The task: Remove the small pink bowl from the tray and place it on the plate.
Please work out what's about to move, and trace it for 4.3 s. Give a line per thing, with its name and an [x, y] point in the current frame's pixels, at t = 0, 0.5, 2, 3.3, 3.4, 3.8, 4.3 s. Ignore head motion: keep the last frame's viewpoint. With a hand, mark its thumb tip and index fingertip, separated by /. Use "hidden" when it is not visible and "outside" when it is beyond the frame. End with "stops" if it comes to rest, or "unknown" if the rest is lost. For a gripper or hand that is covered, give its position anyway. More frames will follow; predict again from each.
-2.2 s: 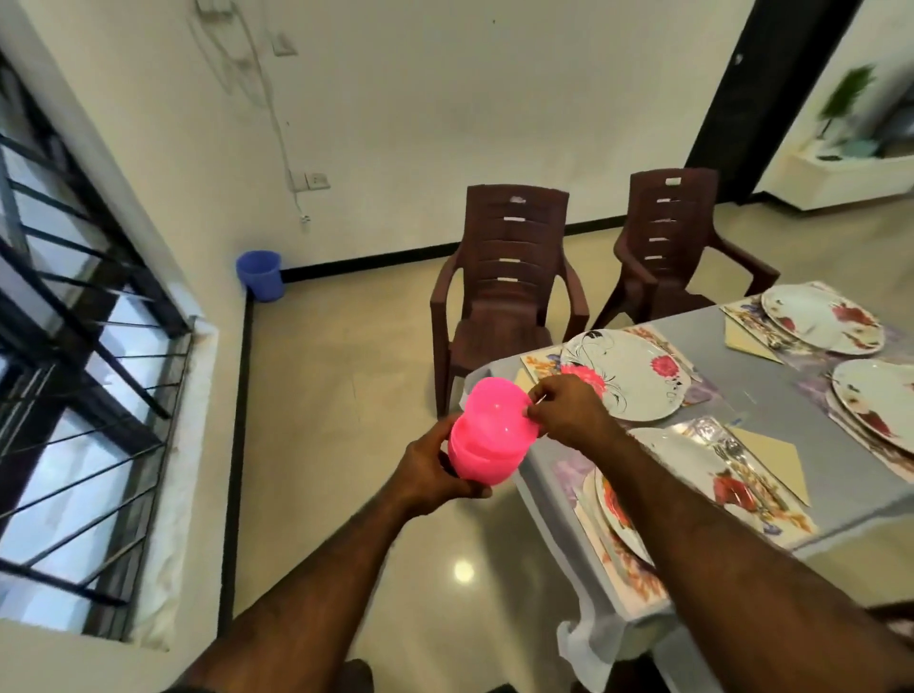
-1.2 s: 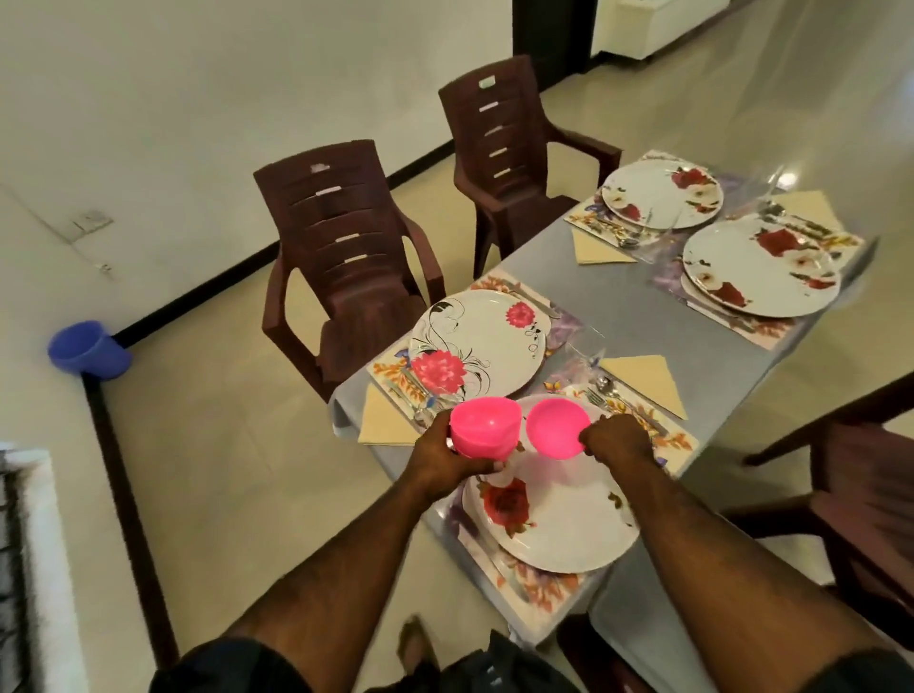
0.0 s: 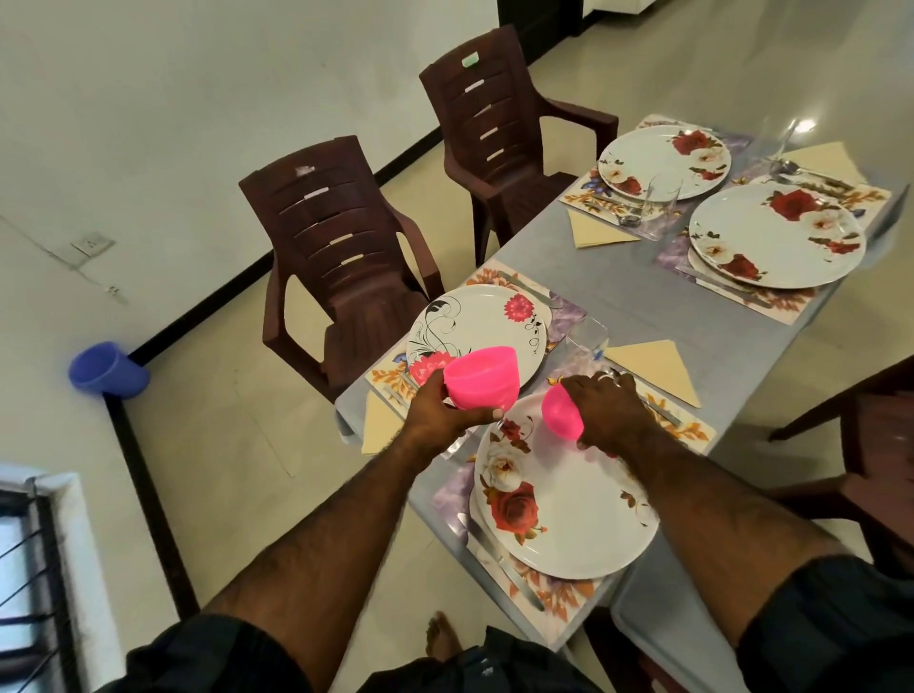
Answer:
small pink bowl: [563, 412] [564, 415] [546, 392] [546, 392] [546, 392] [546, 392] hidden
small pink bowl: [481, 374] [465, 369] [454, 362] [445, 363] [444, 363] [430, 371] [430, 371]
small pink bowl: hidden hidden [371, 339] [378, 330] [378, 330] [355, 329] [225, 345]
left hand: [502, 413]/[463, 368] [489, 411]/[454, 356] [376, 364]/[367, 329] [382, 355]/[370, 322] [383, 355]/[370, 322] [359, 356]/[348, 321] [216, 370]/[207, 326]
right hand: [577, 451]/[566, 385] [539, 393]/[569, 355] [490, 369]/[506, 366] [460, 400]/[473, 350] [459, 400]/[474, 350] [393, 320]/[418, 307] [248, 341]/[255, 335]

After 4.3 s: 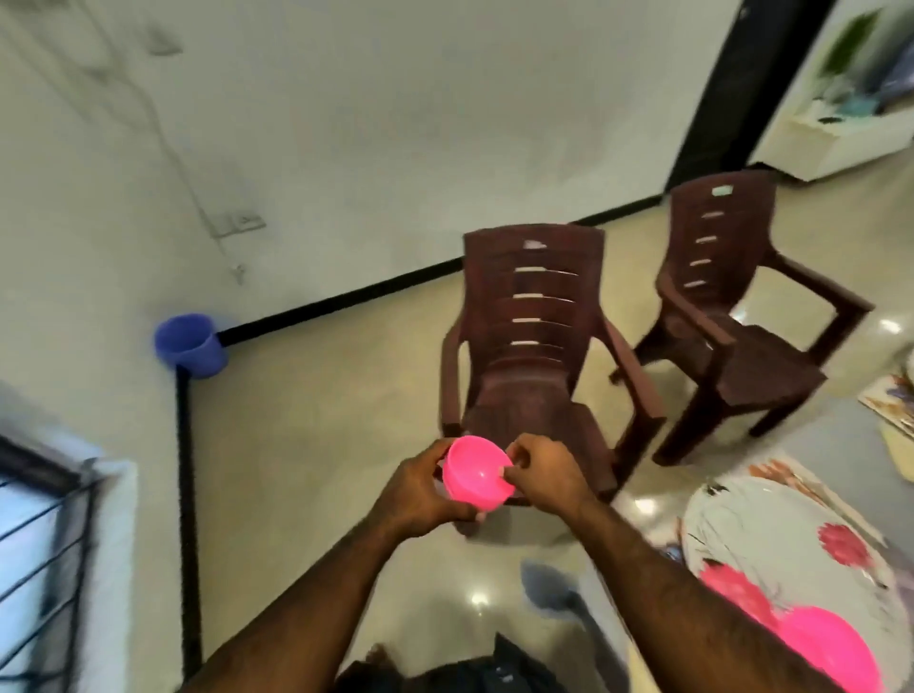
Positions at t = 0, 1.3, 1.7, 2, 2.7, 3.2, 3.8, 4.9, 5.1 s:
small pink bowl: [478, 472] [250, 165] [328, 119] [406, 113] [548, 92] [660, 89] [817, 74] outside outside
small pink bowl: hidden [251, 175] [326, 127] [403, 121] [545, 89] [657, 88] [811, 82] outside outside
left hand: [481, 516]/[462, 438] [256, 175]/[240, 163] [323, 126]/[328, 121] [398, 123]/[408, 115] [536, 92]/[555, 85] [644, 91]/[670, 85] [795, 83]/[829, 80] outside outside
right hand: [504, 473]/[510, 463] [273, 175]/[272, 178] [338, 129]/[340, 128] [416, 118]/[415, 124] [559, 103]/[559, 106] [670, 102]/[670, 103] [796, 83]/[841, 77] outside outside

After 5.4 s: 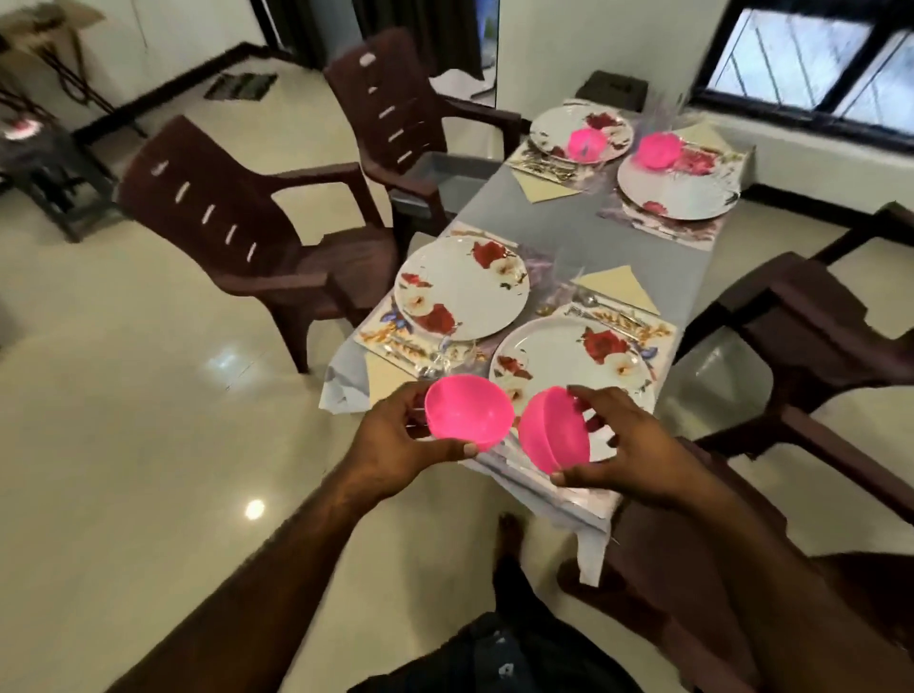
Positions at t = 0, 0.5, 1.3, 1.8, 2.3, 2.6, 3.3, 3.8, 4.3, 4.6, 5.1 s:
small pink bowl: [554, 430] [544, 344] [550, 330] [544, 338] [551, 328] [549, 326] [559, 330] stops
small pink bowl: [468, 412] [471, 298] [464, 272] [461, 269] [465, 265] [469, 261] [469, 269] [483, 309] [471, 312] [466, 314] [461, 313]
left hand: [476, 451]/[444, 386] [484, 304]/[457, 278] [481, 264]/[446, 255] [480, 259]/[444, 252] [483, 257]/[447, 248] [481, 255]/[451, 242] [458, 271]/[445, 233] [403, 269]/[401, 257] [396, 259]/[396, 254] [401, 259]/[399, 254] [390, 263]/[387, 258]
right hand: [556, 486]/[565, 386] [555, 368]/[554, 318] [549, 357]/[544, 320] [550, 362]/[545, 311] [559, 350]/[553, 302] [551, 349]/[556, 299] [495, 255]/[498, 261] [478, 291]/[500, 281] [456, 315]/[470, 281] [450, 320]/[464, 285] [445, 319]/[463, 282]

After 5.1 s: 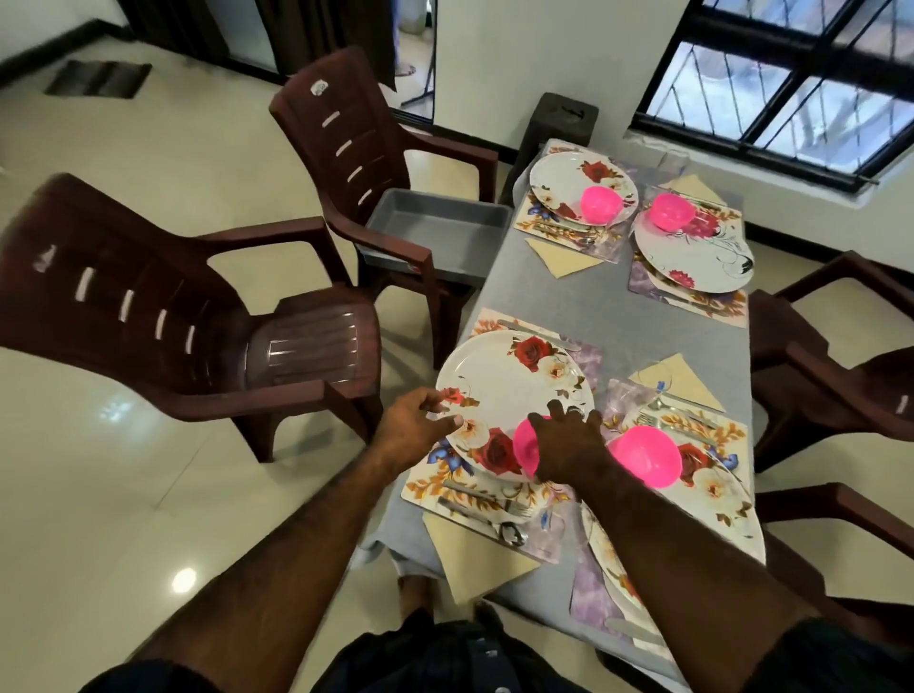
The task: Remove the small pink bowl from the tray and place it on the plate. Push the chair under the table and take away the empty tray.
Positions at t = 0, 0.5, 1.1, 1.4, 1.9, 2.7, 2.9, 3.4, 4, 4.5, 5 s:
brown plastic armchair: [250, 350] [250, 350] [250, 350] [250, 350] [250, 350] [250, 350] [250, 350] [243, 326] [220, 310] [171, 316] [169, 297]
left hand: [461, 418]/[448, 404] [348, 481]/[323, 456] outside outside outside outside [27, 131]/[59, 120] [36, 152]/[92, 153] [24, 180]/[41, 191] [13, 160]/[51, 165] [31, 164]/[65, 170]
right hand: [533, 476]/[536, 416] [411, 501]/[412, 451] [65, 556]/[89, 483] outside/[8, 454] outside [22, 118]/[79, 119] [74, 139]/[126, 149] [19, 213]/[41, 253] outside outside outside

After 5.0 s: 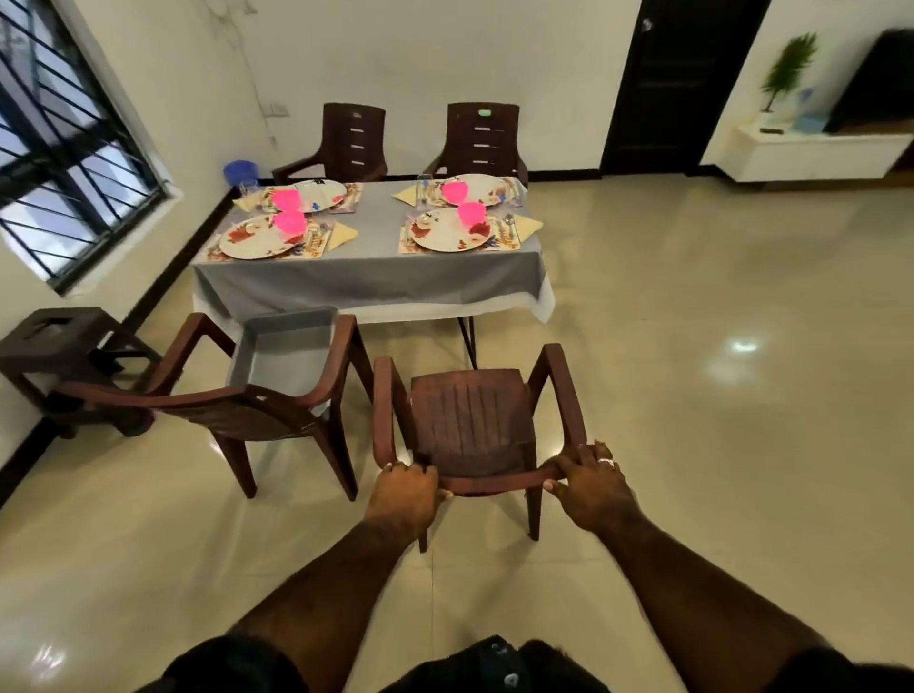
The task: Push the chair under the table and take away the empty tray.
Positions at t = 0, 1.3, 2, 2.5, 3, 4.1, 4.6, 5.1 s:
brown plastic armchair: [474, 440] [460, 378] [461, 376] [464, 373] stops
left hand: [446, 490]/[429, 477] [427, 367]/[415, 365] [426, 356]/[413, 355] [432, 354]/[419, 353] [378, 364]/[359, 340] [146, 371]/[156, 376] [160, 368]/[171, 359] [145, 370]/[157, 363]
right hand: [546, 483]/[553, 468] [499, 359]/[509, 359] [503, 355]/[511, 352] [506, 351]/[517, 353] [433, 344]/[447, 328] [217, 368]/[240, 367] [225, 360]/[246, 356] [218, 366]/[233, 362]

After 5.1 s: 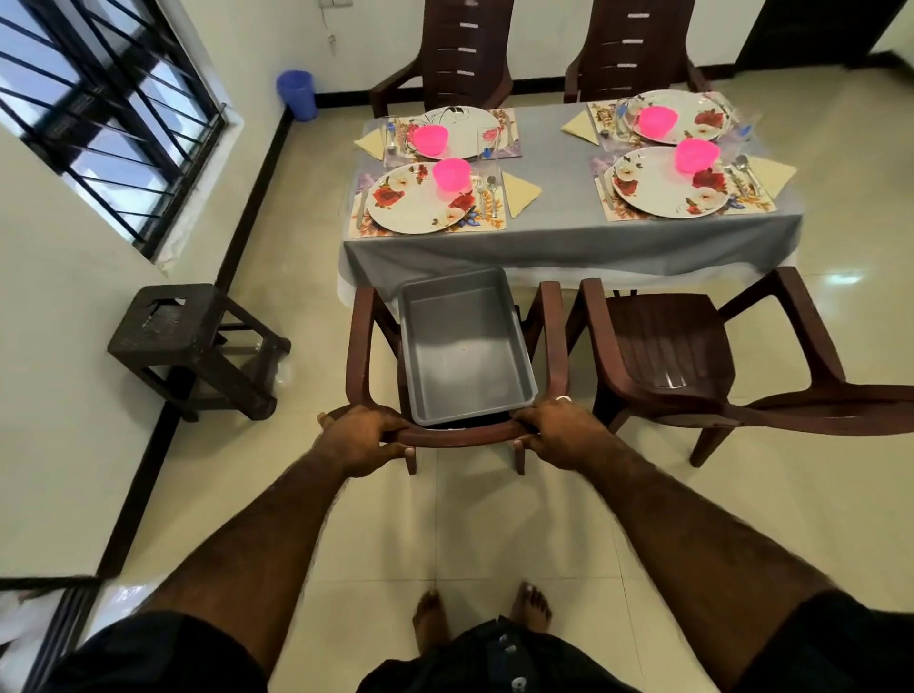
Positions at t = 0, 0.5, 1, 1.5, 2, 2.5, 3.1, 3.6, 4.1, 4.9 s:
brown plastic armchair: [460, 396] [457, 378] [458, 382] [443, 375] stops
left hand: [415, 448]/[413, 427] [412, 427]/[410, 406] [412, 433]/[407, 416] [681, 413]/[662, 379] [764, 417]/[743, 401] [754, 415]/[737, 404] [641, 369]/[605, 331] [281, 417]/[258, 391] [157, 432]/[152, 431] [193, 214]/[194, 218]
right hand: [513, 441]/[516, 426] [512, 422]/[510, 408] [507, 430]/[509, 409] [776, 428]/[770, 407] [861, 418]/[836, 409] [855, 414]/[834, 410] [714, 376]/[704, 345] [355, 389]/[385, 362] [268, 378]/[286, 367] [270, 219]/[289, 227]

